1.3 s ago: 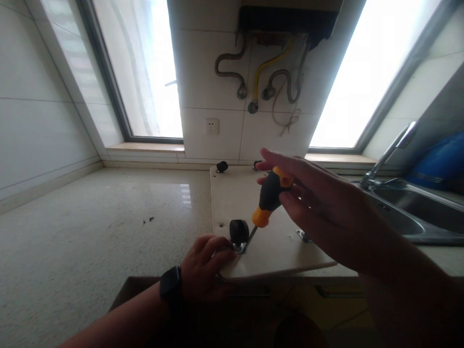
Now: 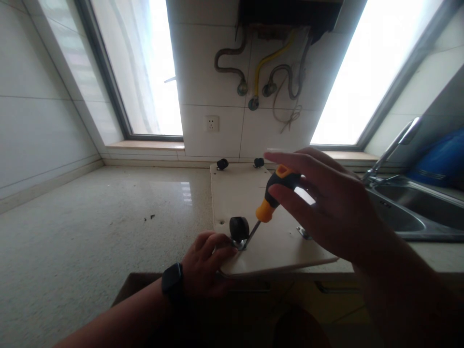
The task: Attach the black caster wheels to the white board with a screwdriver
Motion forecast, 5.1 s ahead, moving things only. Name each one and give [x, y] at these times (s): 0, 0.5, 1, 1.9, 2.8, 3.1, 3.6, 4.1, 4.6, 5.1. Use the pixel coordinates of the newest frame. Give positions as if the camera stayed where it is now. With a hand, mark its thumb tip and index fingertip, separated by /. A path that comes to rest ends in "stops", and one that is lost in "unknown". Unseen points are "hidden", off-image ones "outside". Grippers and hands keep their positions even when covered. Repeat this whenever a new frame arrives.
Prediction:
orange and black screwdriver: [270, 201] [268, 198] [269, 202] [265, 202] [261, 198] [262, 197] [261, 196] [267, 199] stops
right hand: [271, 193]/[263, 158] [264, 189]/[260, 157] [258, 188]/[265, 169] [275, 186]/[253, 151] [253, 190]/[257, 162] [269, 185]/[254, 147] [273, 176]/[258, 146] [264, 178]/[269, 168] [258, 184]/[268, 168] [258, 188]/[264, 168]

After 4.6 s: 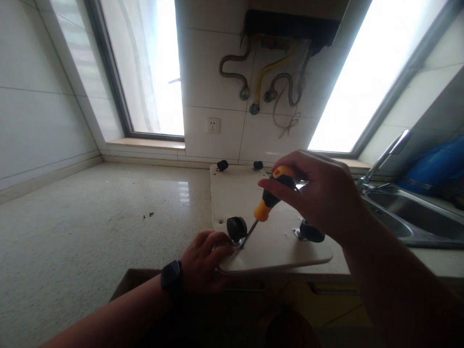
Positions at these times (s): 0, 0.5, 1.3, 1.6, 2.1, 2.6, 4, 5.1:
orange and black screwdriver: [268, 201] [265, 201] [266, 201] [269, 205] [262, 203] [263, 201] [260, 201] [255, 200]
left hand: [231, 277]/[233, 250] [231, 276]/[233, 249] [232, 276]/[234, 249] [232, 276]/[233, 249] [232, 278]/[233, 249] [232, 277]/[232, 244] [231, 278]/[229, 237] [230, 277]/[228, 238]
right hand: [260, 185]/[269, 171] [259, 189]/[266, 171] [273, 183]/[258, 163] [260, 191]/[265, 178] [267, 194]/[256, 167] [267, 193]/[258, 171] [255, 196]/[257, 173] [258, 189]/[245, 162]

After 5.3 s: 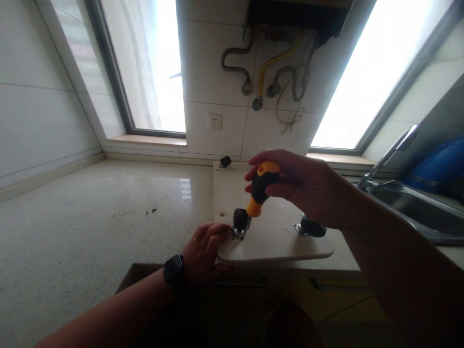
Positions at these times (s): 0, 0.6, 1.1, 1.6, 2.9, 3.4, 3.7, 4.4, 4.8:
black caster wheel: [241, 220] [243, 219] [243, 220] [253, 240] stops
right hand: [263, 189]/[247, 164] [257, 180]/[268, 163] [258, 192]/[253, 170] [259, 189]/[247, 159] [248, 176]/[258, 162] [267, 189]/[246, 165] [248, 179]/[255, 169] [259, 183]/[257, 167] [253, 182]/[256, 157]

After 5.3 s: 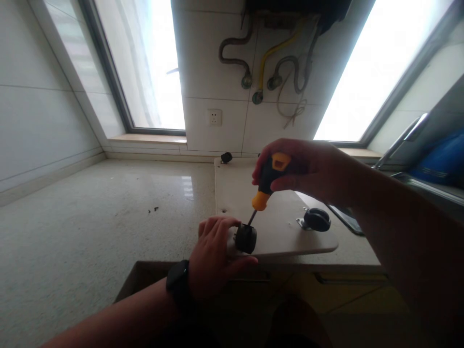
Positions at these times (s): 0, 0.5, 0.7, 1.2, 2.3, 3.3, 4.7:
orange and black screwdriver: [265, 189] [262, 184] [262, 184] [258, 186] [255, 187] [253, 188] [257, 188]
black caster wheel: [245, 239] [234, 230] [234, 230] [233, 230] [230, 222] [232, 217] [232, 215]
left hand: [255, 260]/[240, 226] [230, 239]/[234, 221] [229, 238]/[233, 221] [239, 256]/[232, 214] [238, 254]/[229, 212] [236, 254]/[223, 207] [235, 252]/[220, 207]
right hand: [268, 187]/[260, 166] [255, 177]/[256, 156] [265, 176]/[254, 151] [249, 178]/[257, 158] [252, 183]/[249, 167] [251, 182]/[249, 163] [264, 181]/[249, 149]

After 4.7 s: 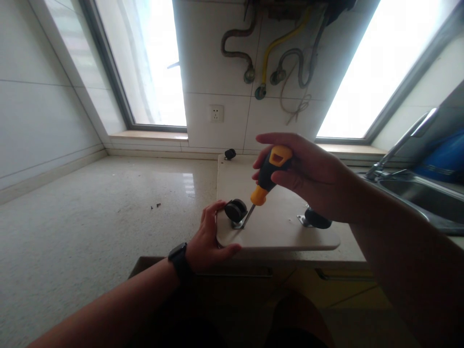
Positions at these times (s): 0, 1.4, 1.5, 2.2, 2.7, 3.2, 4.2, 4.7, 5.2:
orange and black screwdriver: [264, 184] [251, 157] [248, 161] [241, 175] [238, 177] [214, 177] [178, 188] [165, 199] [188, 170]
white board with casters: [270, 199] [263, 192] [262, 191] [250, 191] stops
black caster wheel: [236, 212] [244, 214] [245, 214] [246, 226] [246, 227] [246, 228] [245, 233] [242, 235] [245, 233]
right hand: [271, 176]/[255, 143] [250, 137]/[261, 123] [243, 143]/[251, 131] [241, 159]/[251, 149] [238, 161]/[246, 151] [204, 171]/[204, 159] [160, 197]/[160, 185] [149, 213]/[148, 201] [169, 173]/[170, 165]

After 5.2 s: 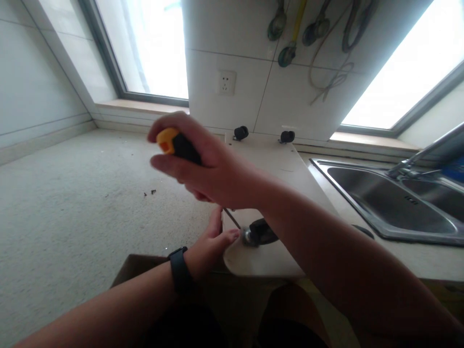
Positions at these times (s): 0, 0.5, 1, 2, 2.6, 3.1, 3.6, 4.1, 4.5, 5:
orange and black screwdriver: [188, 159] [251, 171] [252, 174] [253, 180] [257, 179] stops
black caster wheel: [259, 240] [263, 238] [263, 239] [262, 251] stops
right hand: [152, 164]/[157, 148] [246, 128]/[250, 133] [248, 136]/[252, 140] [252, 140]/[255, 144] [259, 140]/[261, 146] [261, 141]/[263, 148] stops

